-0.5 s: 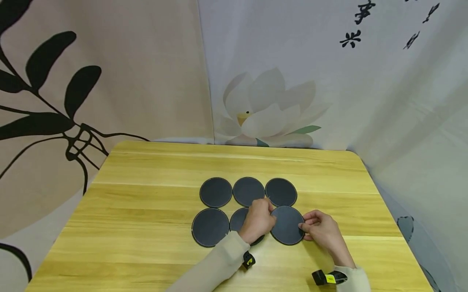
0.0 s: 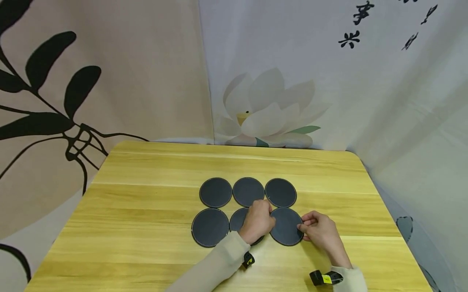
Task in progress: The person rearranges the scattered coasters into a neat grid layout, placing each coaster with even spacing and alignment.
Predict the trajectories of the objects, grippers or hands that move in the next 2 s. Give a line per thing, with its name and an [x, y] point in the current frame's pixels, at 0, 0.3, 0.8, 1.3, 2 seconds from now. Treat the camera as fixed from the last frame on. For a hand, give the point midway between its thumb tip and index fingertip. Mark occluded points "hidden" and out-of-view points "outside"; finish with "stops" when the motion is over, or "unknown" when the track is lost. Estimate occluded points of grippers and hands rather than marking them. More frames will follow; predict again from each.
left hand: [262, 216] [261, 218] [261, 218] [261, 216] [266, 202]
right hand: [295, 225] [294, 224] [294, 224] [293, 224] [294, 210]

